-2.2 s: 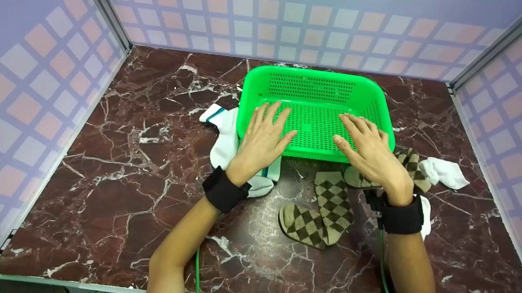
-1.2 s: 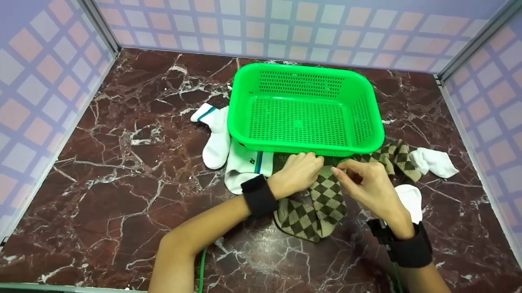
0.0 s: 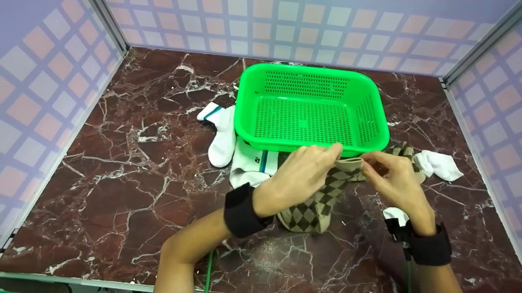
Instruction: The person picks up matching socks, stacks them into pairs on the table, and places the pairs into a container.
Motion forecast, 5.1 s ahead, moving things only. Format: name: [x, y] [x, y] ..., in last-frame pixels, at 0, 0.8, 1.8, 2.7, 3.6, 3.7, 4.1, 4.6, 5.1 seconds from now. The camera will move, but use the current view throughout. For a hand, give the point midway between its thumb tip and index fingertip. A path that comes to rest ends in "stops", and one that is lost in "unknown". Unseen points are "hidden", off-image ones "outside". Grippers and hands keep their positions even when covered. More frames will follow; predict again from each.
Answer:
brown argyle sock: [321, 202] [329, 171] [311, 198] [307, 223] [300, 216] [297, 222] stops
brown argyle sock: [397, 152] [397, 152] [397, 152] [397, 152] [397, 152] [397, 152] [382, 159] [385, 155] [392, 148]
left hand: [325, 159] [325, 136] [251, 169] [250, 207] [240, 204] [240, 205] [241, 204] [248, 193] [300, 180]
right hand: [357, 163] [318, 190] [372, 188] [350, 205] [359, 191] [374, 179] [407, 166] [431, 148] [446, 129]

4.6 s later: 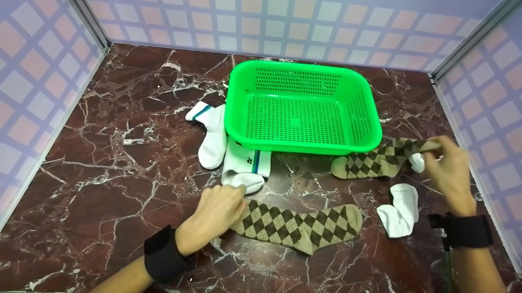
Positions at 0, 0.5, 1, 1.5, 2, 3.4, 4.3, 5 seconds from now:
brown argyle sock: [299, 228] [299, 228] [299, 228] [299, 228] [299, 228] [299, 228] [299, 228] [294, 253]
brown argyle sock: [385, 159] [404, 154] [361, 171] [347, 178] [320, 173] [304, 225] [301, 226] [301, 229]
left hand: [241, 196] [296, 182] [356, 165] [351, 151] [267, 140] [242, 208] [241, 211] [248, 218]
right hand: [423, 145] [443, 128] [362, 162] [326, 183] [368, 182] [349, 208] [348, 202] [339, 223]

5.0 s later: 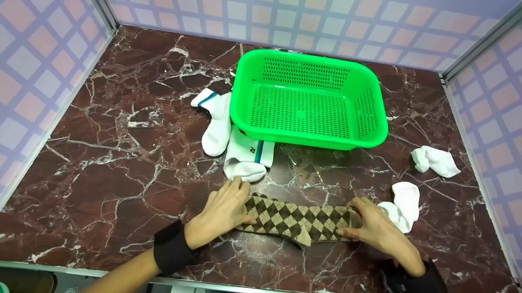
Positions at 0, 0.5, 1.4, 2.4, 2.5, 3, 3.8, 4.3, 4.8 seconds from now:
brown argyle sock: [294, 238] [293, 226] [315, 97] [300, 123] [300, 124] stops
brown argyle sock: [300, 220] [303, 209] [320, 87] [303, 114] [303, 115] [298, 114] stops
white ankle sock: [405, 208] [405, 208] [405, 208] [405, 208] [405, 208] [405, 208] [405, 208] [386, 227] [352, 240]
left hand: [248, 206] [244, 182] [263, 64] [261, 85] [259, 86] [259, 78] [275, 146] [295, 164] [324, 188]
right hand: [339, 217] [349, 209] [378, 80] [343, 98] [342, 99] [359, 92] [398, 170] [391, 188] [378, 187]

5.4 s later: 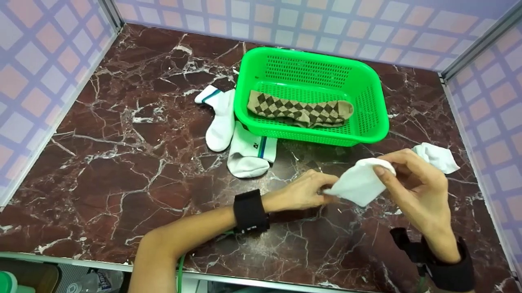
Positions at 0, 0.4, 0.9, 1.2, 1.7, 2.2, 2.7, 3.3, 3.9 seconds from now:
white ankle sock: [360, 182] [355, 180] [330, 186] [320, 197] [314, 202] [306, 204] [309, 202] [308, 200] [306, 206]
left hand: [335, 193] [315, 174] [285, 167] [278, 183] [278, 187] [272, 187] [281, 194] stops
right hand: [375, 165] [380, 175] [364, 194] [351, 201] [335, 200] [329, 203] [322, 207] [324, 207] [408, 153]

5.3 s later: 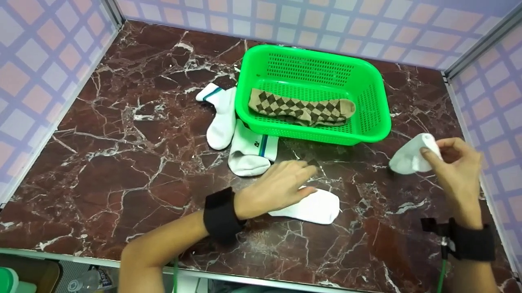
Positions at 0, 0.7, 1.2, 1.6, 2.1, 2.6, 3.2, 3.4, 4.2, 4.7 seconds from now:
white ankle sock: [414, 155] [347, 176] [334, 167] [332, 171] [320, 176] [306, 195] [301, 201] [301, 201] [304, 206] [312, 192]
left hand: [310, 181] [350, 166] [337, 157] [332, 150] [295, 155] [273, 178] [270, 184] [269, 183] [274, 196] [279, 185]
right hand: [423, 147] [344, 172] [343, 168] [336, 172] [349, 183] [337, 199] [325, 201] [325, 201] [323, 207] [335, 199]

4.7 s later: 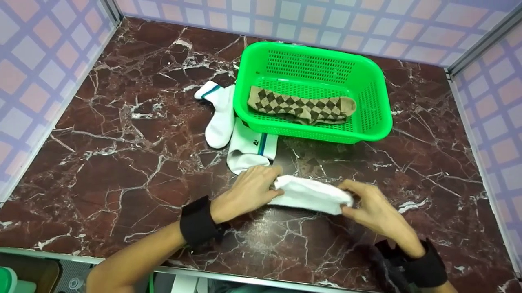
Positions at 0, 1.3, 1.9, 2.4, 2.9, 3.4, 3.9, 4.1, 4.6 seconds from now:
white ankle sock: [310, 200] [315, 95] [306, 109] [304, 112] stops
white ankle sock: [312, 192] [316, 88] [306, 104] [304, 107] stops
white sock with teal stripe: [251, 149] [251, 149] [251, 149] [251, 149] [251, 149] [251, 149] [237, 145] [237, 144] [259, 193]
left hand: [278, 185] [282, 76] [283, 89] [278, 92] [285, 85] [278, 150] [274, 145] [276, 142] [278, 139]
right hand: [335, 199] [339, 80] [325, 96] [329, 101] [332, 91] [314, 150] [308, 168] [307, 169] [292, 180]

